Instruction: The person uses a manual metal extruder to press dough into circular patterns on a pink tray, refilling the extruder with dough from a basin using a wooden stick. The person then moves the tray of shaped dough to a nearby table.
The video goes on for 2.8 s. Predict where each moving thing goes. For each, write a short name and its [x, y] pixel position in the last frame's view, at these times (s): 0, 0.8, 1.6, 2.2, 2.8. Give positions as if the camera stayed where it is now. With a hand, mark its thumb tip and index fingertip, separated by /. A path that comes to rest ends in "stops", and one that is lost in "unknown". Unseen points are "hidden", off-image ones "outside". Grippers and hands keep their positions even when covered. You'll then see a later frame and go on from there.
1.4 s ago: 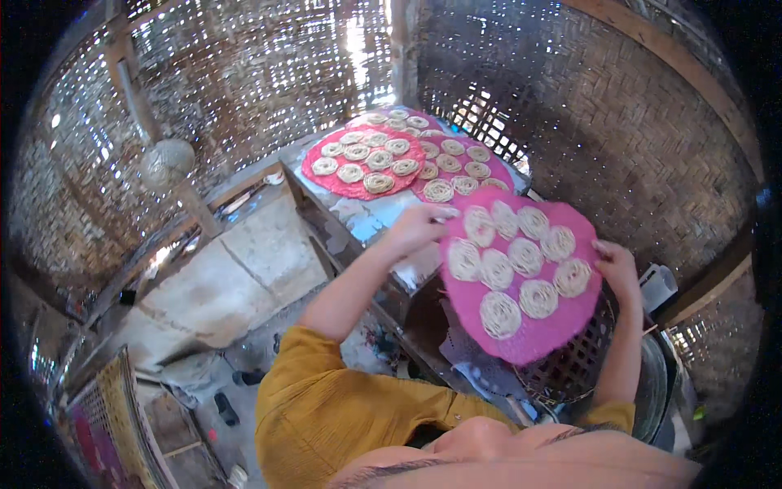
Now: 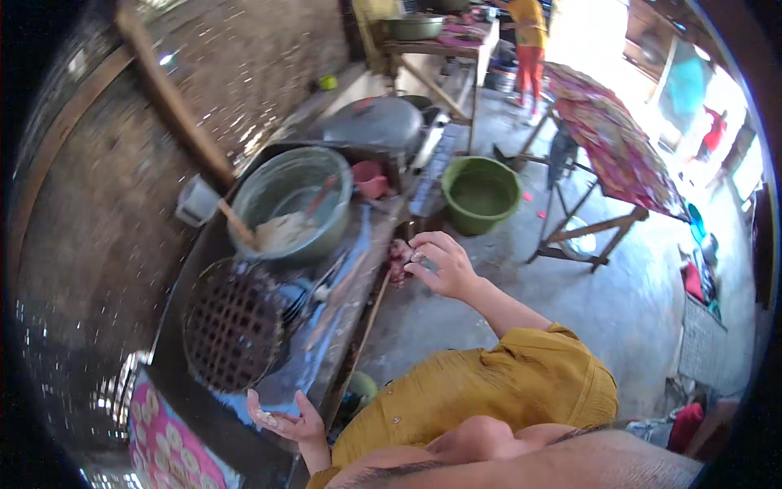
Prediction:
left hand: [292, 395]/[255, 405] [367, 327]/[335, 325] [382, 260]/[365, 246] [401, 157]/[382, 143] [374, 188]/[344, 191]
right hand: [413, 268]/[419, 256] [494, 244]/[496, 235] [465, 180]/[460, 168] [492, 116]/[493, 107] [467, 75]/[468, 67]

